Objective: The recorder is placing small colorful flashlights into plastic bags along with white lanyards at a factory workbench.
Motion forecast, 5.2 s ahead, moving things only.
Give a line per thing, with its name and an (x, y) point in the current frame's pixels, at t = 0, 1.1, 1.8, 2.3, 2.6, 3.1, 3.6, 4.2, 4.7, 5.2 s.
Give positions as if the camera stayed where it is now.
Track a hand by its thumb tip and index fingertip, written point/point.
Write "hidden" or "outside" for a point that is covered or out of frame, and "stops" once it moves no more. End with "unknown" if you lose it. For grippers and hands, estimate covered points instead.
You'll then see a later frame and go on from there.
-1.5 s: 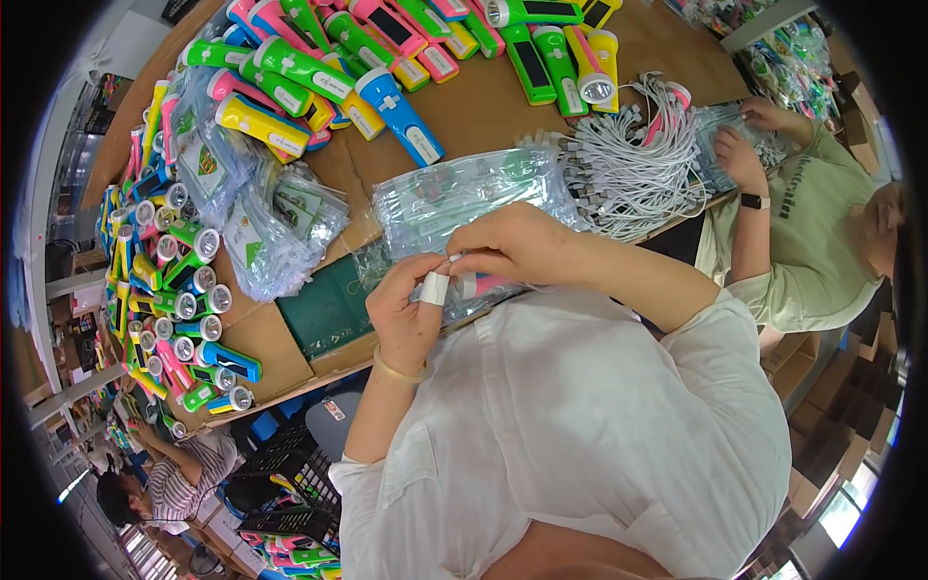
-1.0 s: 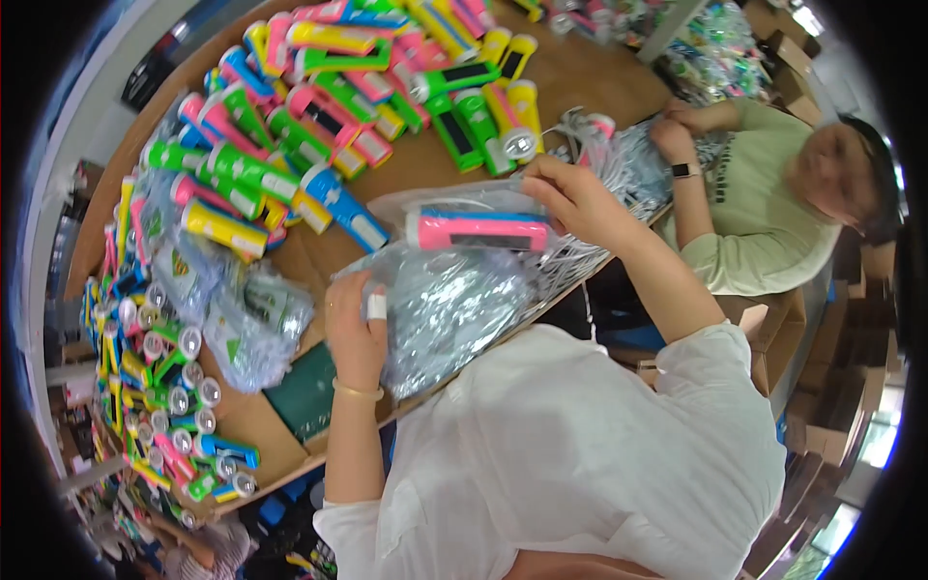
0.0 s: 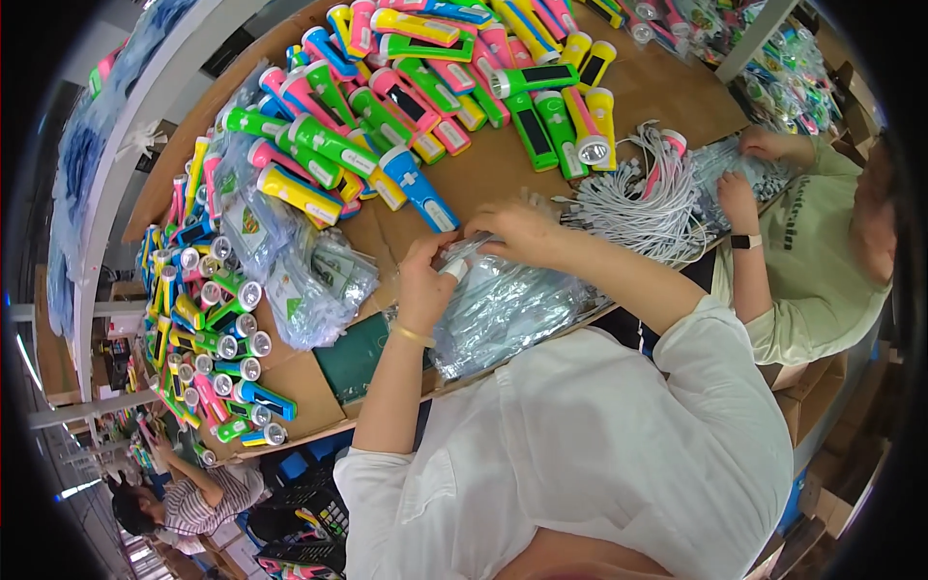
blue and pink flashlight: (419, 190) (419, 190) (419, 190) (408, 181) (430, 188) (493, 286) (516, 297) stops
clear plastic bag: (500, 275) (474, 278) (464, 302) (458, 278) (477, 284) (481, 304) (510, 284) stops
white cord: hidden hidden hidden hidden hidden hidden hidden (644, 208) (637, 155) (526, 269)
left hand: (463, 262)/(455, 241) (421, 287)/(419, 279) (419, 312)/(415, 296) (466, 326)/(478, 313) (463, 331)/(470, 318) (455, 326)/(451, 319) (457, 315)/(453, 308) (459, 317)/(451, 310) stops
right hand: (484, 253)/(474, 237) (483, 253)/(481, 247) (459, 291)/(450, 287) (412, 218)/(422, 159) (432, 217)/(431, 171) (528, 291)/(508, 269) (621, 215)/(621, 208) (641, 212)/(641, 205) (674, 166)/(666, 167) (557, 244)/(568, 245)

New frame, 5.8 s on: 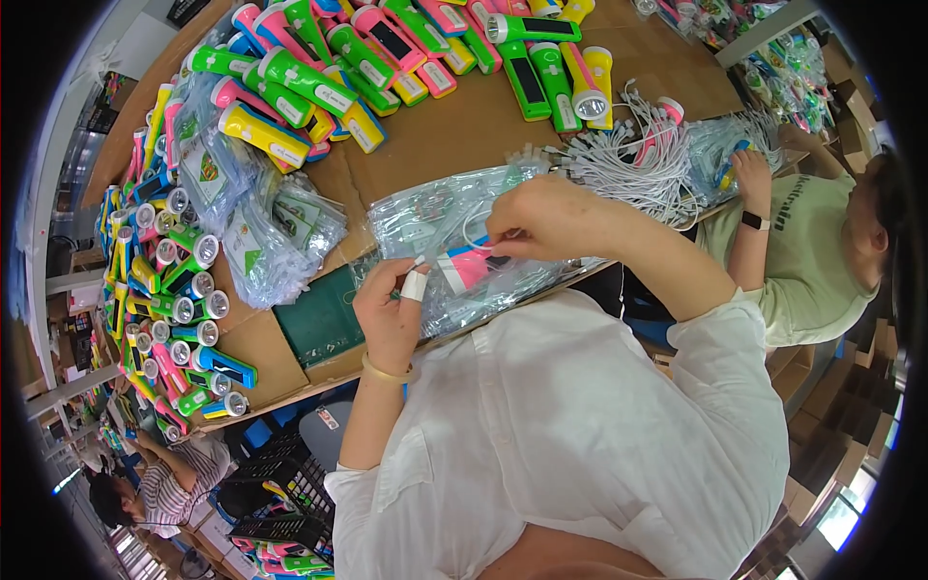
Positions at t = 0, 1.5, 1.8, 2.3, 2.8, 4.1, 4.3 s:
green and pink flashlight: (310, 83) (310, 83) (310, 83) (310, 83) (310, 83) (476, 220) (478, 242)
clear plastic bag: hidden hidden (490, 226) (463, 233) (453, 235) (485, 254) (478, 251)
left hand: (421, 272)/(414, 265) (439, 200)/(440, 183) (435, 195)/(431, 186) (396, 236)/(393, 225) (399, 249)/(405, 232) (440, 268)/(437, 259) (452, 278)/(449, 266)
right hand: (504, 250)/(507, 238) (547, 77)/(543, 48) (469, 183)/(465, 174) (453, 206)/(439, 196) (457, 217)/(449, 208) (505, 238)/(482, 203) (535, 242)/(503, 219)

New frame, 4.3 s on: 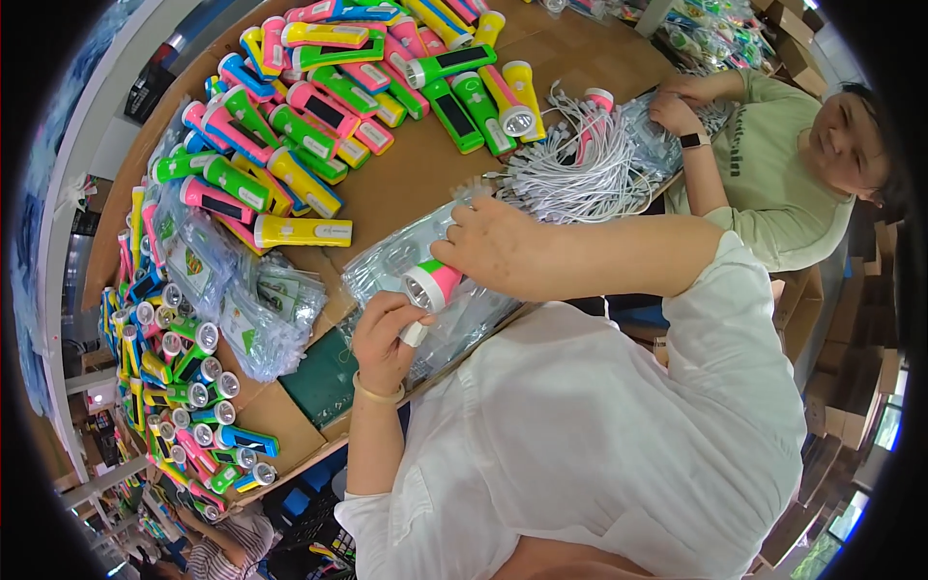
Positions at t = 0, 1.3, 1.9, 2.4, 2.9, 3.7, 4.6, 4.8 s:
green and pink flashlight: (439, 280) (461, 272) (446, 280) (457, 273) (448, 208) hidden hidden hidden
clear plastic bag: (442, 287) (453, 266) (439, 267) (447, 283) (436, 200) hidden hidden hidden
clear plastic bag: hidden hidden hidden hidden hidden (458, 258) (428, 288) (429, 290)
white cord: hidden (477, 123) (450, 255) hidden hidden hidden hidden hidden
left hand: (426, 317)/(418, 308) (416, 306)/(405, 301) (404, 307)/(392, 302) (397, 316)/(391, 308) (380, 259)/(369, 242) (402, 247)/(396, 241) (376, 294)/(368, 288) (376, 296)/(367, 290)
right hand: (497, 265)/(461, 252) (540, 81)/(563, 126) (490, 241)/(510, 235) (412, 318)/(405, 300) (496, 165)/(502, 168) (440, 204)/(421, 185) (400, 276)/(379, 279) (401, 277)/(381, 281)

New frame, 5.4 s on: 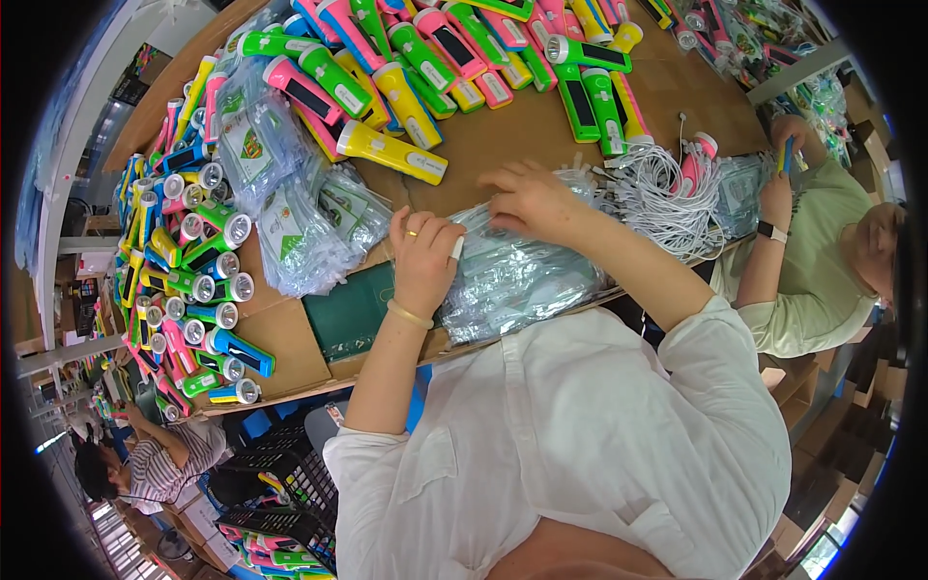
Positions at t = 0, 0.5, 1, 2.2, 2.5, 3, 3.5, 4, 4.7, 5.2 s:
yellow and blue flashlight: (393, 152) (380, 145) (503, 142) (552, 262) (551, 263) (555, 264) (556, 262) (541, 274) (556, 254) hidden
clear plastic bag: (510, 246) (509, 242) (518, 253) (543, 247) (543, 248) (548, 248) (557, 246) (532, 255) (543, 239) hidden
white cord: hidden hidden hidden (644, 149) (657, 157) (671, 95) (568, 250) hidden hidden hidden
left hand: (451, 241)/(459, 231) (510, 264)/(520, 254) (488, 270)/(499, 259) (487, 263)/(489, 254) (479, 267)/(480, 259) (497, 270)/(498, 258) (497, 272)/(491, 260) (476, 270)/(472, 261) (444, 259)/(443, 253) (504, 200)/(492, 189)
right hand: (496, 226)/(498, 217) (403, 177)/(395, 132) (510, 195)/(494, 138) (643, 153)/(643, 136) (659, 158)/(663, 152) (703, 95)/(705, 96) (618, 214)/(632, 217) (556, 264)/(566, 245) (600, 231)/(602, 221) (784, 37)/(786, 42)

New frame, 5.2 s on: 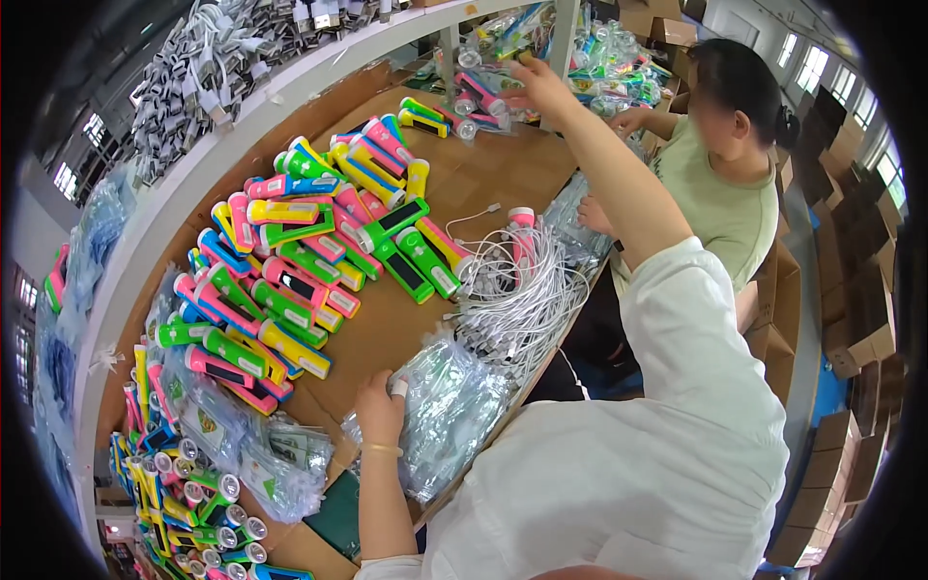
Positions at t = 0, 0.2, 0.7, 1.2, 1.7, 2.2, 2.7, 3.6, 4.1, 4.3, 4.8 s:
yellow and blue flashlight: (294, 349) (294, 349) (294, 349) (294, 349) (294, 349) (294, 349) (297, 334) (410, 401) (437, 407) stops
clear plastic bag: hidden hidden (436, 398) (418, 400) (413, 419) (414, 413) (417, 414) (426, 413) (429, 400) stops
white cord: (470, 216) (470, 216) (470, 216) (470, 216) (470, 216) (470, 216) (470, 216) (470, 216) (491, 207) (489, 210) (401, 320)
left hand: (399, 379)/(388, 374) (403, 387)/(394, 381) (392, 390)/(383, 376) (372, 415)/(368, 407) (371, 435)/(364, 425) (389, 446)/(390, 428) (409, 449)/(411, 437) (387, 442)/(383, 435) (403, 436)/(395, 429) (411, 436)/(403, 430) (410, 438)/(402, 433)
right hand: (507, 63)/(519, 60) (440, 237)/(431, 226) (414, 373)/(403, 364) (417, 370)/(411, 364) (393, 412)/(384, 412) (339, 371)/(336, 340) (319, 351)/(314, 329) (435, 394)/(411, 377) (441, 232)/(454, 230) (439, 230)/(455, 227) (432, 271)/(451, 290)

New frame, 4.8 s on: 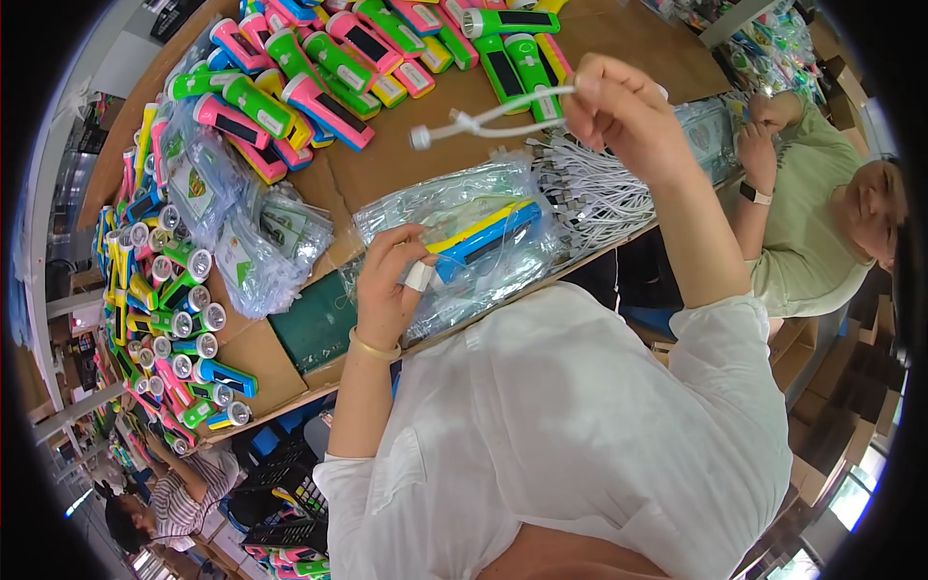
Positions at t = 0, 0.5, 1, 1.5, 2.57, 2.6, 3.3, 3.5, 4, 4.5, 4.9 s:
yellow and blue flashlight: (481, 239) (484, 244) (477, 246) (481, 246) (454, 268) (456, 268) (467, 256) (478, 247) outside hidden hidden
clear plastic bag: (474, 232) (473, 234) (470, 236) (472, 238) (451, 249) (452, 249) (456, 251) (468, 241) outside hidden hidden
white cord: (508, 113) (482, 216) (489, 254) (484, 281) (432, 243) (432, 245) hidden hidden hidden hidden hidden
left hand: (430, 262)/(425, 253) (440, 288)/(431, 280) (435, 279)/(426, 272) (437, 280)/(426, 271) (417, 281)/(409, 270) (414, 282)/(407, 271) (394, 291)/(389, 283) (399, 272)/(405, 269) (431, 198)/(426, 183) (419, 195)/(421, 184) (411, 218)/(414, 205)
right hand: (582, 77)/(590, 112) (537, 183)/(560, 196) (543, 265)/(560, 260) (544, 302)/(562, 293) (461, 245)/(471, 234) (459, 248)/(468, 236) (493, 222)/(496, 210) (523, 214)/(524, 200) outside (479, 164)/(465, 132) (455, 195)/(453, 188)

